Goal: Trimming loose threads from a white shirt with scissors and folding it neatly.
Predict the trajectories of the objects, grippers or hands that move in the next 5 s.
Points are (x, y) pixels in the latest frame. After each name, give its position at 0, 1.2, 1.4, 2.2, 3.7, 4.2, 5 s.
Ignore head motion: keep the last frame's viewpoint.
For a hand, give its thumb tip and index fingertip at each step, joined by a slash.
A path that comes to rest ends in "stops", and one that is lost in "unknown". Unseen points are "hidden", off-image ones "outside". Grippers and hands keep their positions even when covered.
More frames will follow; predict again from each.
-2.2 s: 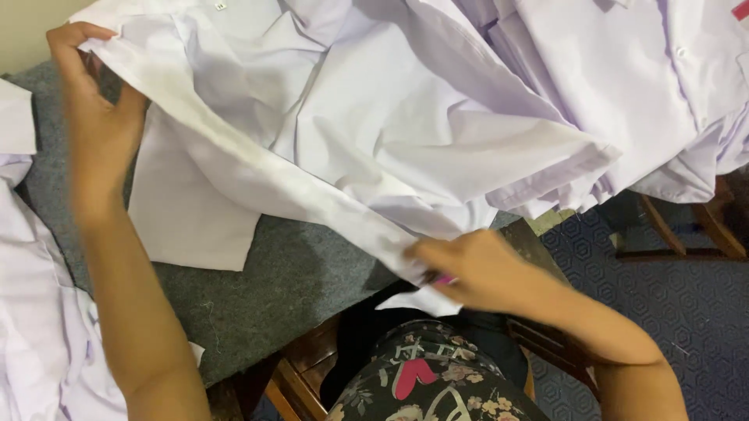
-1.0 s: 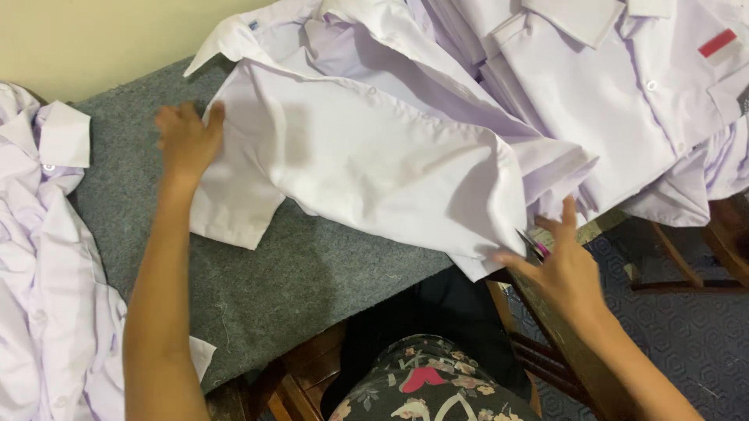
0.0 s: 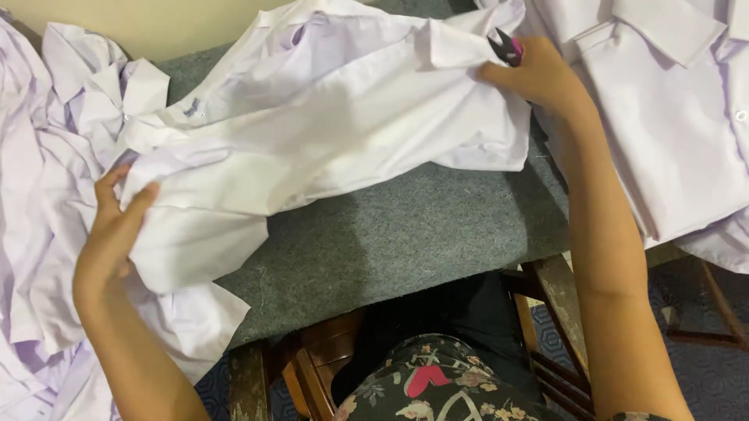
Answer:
white short-sleeved shirt with pocket badge: (322, 134) (325, 146) (326, 147) (338, 172) (339, 179) (347, 183) (350, 183)
small pink-handled scissors: (508, 49) (522, 165) (522, 165) hidden hidden hidden hidden
left hand: (152, 182)/(129, 167) (180, 265)/(121, 222) (182, 263)/(140, 225) (199, 306)/(198, 264) (125, 182)/(93, 171) (130, 181)/(150, 137) (156, 164)/(146, 135)
right hand: (476, 71)/(510, 78) (484, 198)/(500, 171) (487, 199)/(494, 187) (551, 177)/(545, 184) (544, 115)/(549, 126) (532, 131)/(535, 118) (519, 159)/(546, 125)

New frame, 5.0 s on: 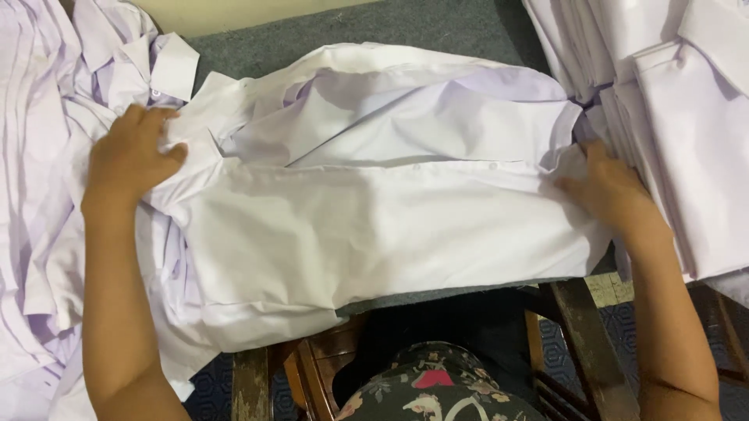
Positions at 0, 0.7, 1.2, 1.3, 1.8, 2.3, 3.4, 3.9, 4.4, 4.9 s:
white short-sleeved shirt with pocket badge: (374, 187) (376, 180) (368, 156) (367, 156) (373, 174) (373, 176) (379, 207) (378, 186) (377, 164) (377, 165)
left hand: (180, 149)/(172, 118) (223, 78)/(186, 72) (140, 37)/(120, 50) (134, 38)/(112, 61) (155, 118)/(153, 118) (148, 129)/(114, 141) (280, 104)/(256, 62) (222, 12)/(224, 14) outside (212, 71)/(184, 89)
right hand: (553, 180)/(585, 147) (458, 89)/(469, 97) outside outside (487, 50)/(482, 29) (480, 60)/(484, 73) (547, 159)/(542, 157) (558, 114)/(570, 88) (536, 53)/(523, 17) (526, 36)/(531, 18)

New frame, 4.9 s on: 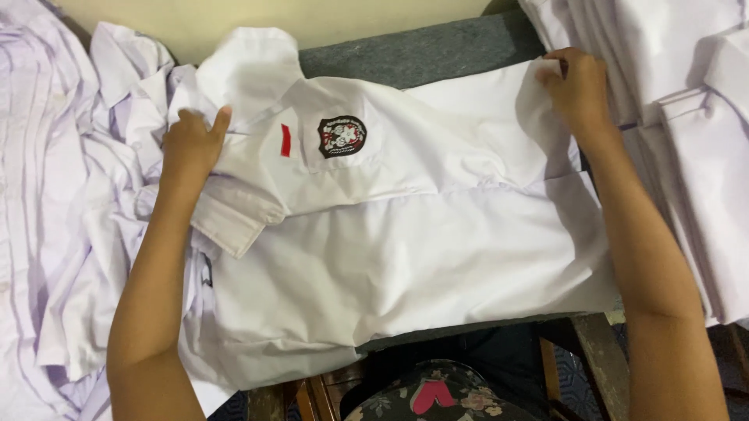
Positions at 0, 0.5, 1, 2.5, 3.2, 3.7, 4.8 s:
left hand: (228, 108)/(199, 124) (169, 79)/(177, 66) (158, 121)/(148, 93) (246, 186)/(249, 132) (160, 192)/(200, 185) (218, 181)/(180, 168) (236, 169)/(229, 145)
right hand: (542, 73)/(546, 56) (573, 39)/(568, 18) (583, 65)/(583, 31) (426, 168)/(415, 137) (483, 188)/(478, 165) (550, 147)/(572, 149) (562, 138)/(584, 129)

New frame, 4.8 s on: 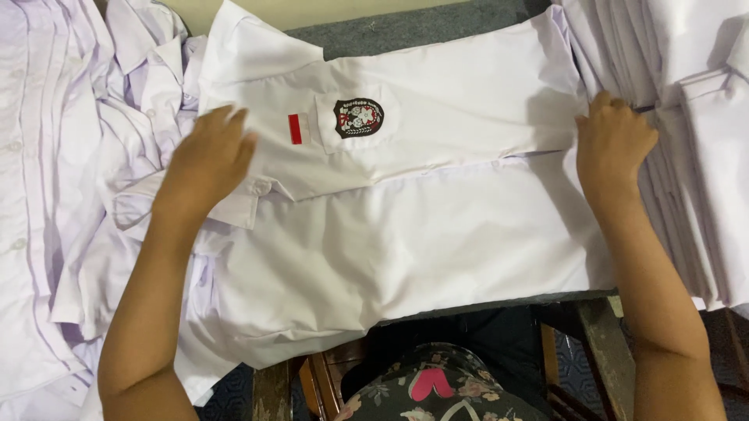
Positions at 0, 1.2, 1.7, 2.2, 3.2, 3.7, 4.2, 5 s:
left hand: (251, 137)/(244, 114) (394, 75)/(380, 50) (387, 82)/(380, 55) (389, 85)/(381, 54) (404, 87)/(400, 57) (410, 87)/(412, 61) stops
right hand: (579, 121)/(603, 113) (383, 97)/(381, 59) (409, 74)/(407, 47) (525, 42)/(542, 23) (523, 54)/(527, 30) (413, 115)/(415, 81) (486, 99)/(478, 69) (429, 176)/(423, 156)

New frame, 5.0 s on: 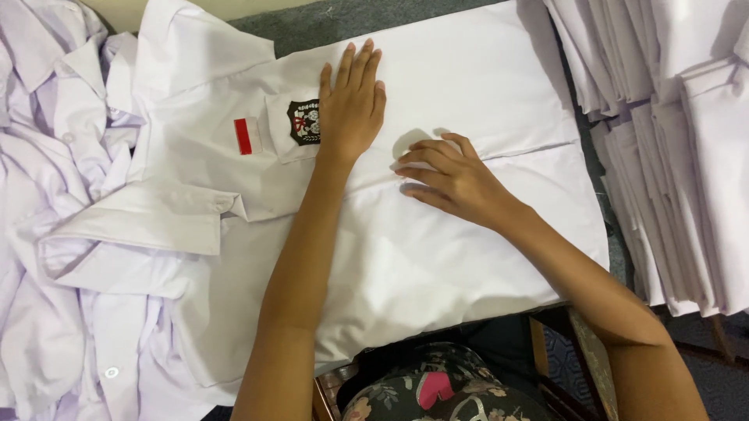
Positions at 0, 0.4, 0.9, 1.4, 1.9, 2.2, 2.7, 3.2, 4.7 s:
left hand: (379, 83)/(378, 51) (379, 82)/(378, 50) (379, 83)/(377, 51) (379, 83)/(378, 52) (379, 83)/(377, 51) (389, 92)/(380, 58) (443, 67)/(434, 30) (439, 81)/(432, 43) (107, 123)/(147, 91)
right hand: (405, 190)/(396, 169) (420, 160)/(415, 157) (410, 200)/(402, 195) (433, 230)/(433, 224) (404, 296)/(388, 253) (536, 230)/(550, 178) (451, 96)/(456, 59) (500, 51)/(511, 22) (200, 172)/(172, 149)

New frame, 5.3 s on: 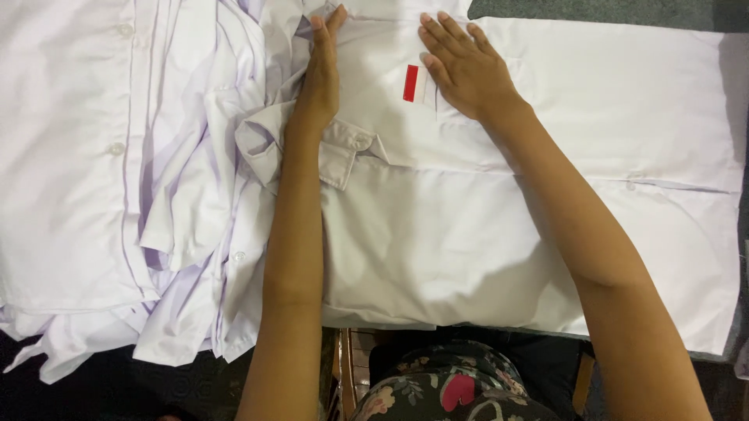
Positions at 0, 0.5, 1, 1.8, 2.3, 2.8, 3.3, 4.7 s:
left hand: (312, 25)/(342, 8) (304, 24)/(340, 8) (314, 22)/(343, 9) (362, 56)/(353, 17) (360, 54)/(353, 16) (374, 68)/(395, 19) (429, 75)/(428, 34) (492, 130)/(505, 88)
right hand: (428, 57)/(421, 27) (356, 115)/(335, 87) (432, 169)/(409, 141) (407, 130)/(391, 103) (470, 174)/(456, 133) (588, 125)/(609, 93) (466, 69)/(461, 36) (603, 145)/(608, 106)

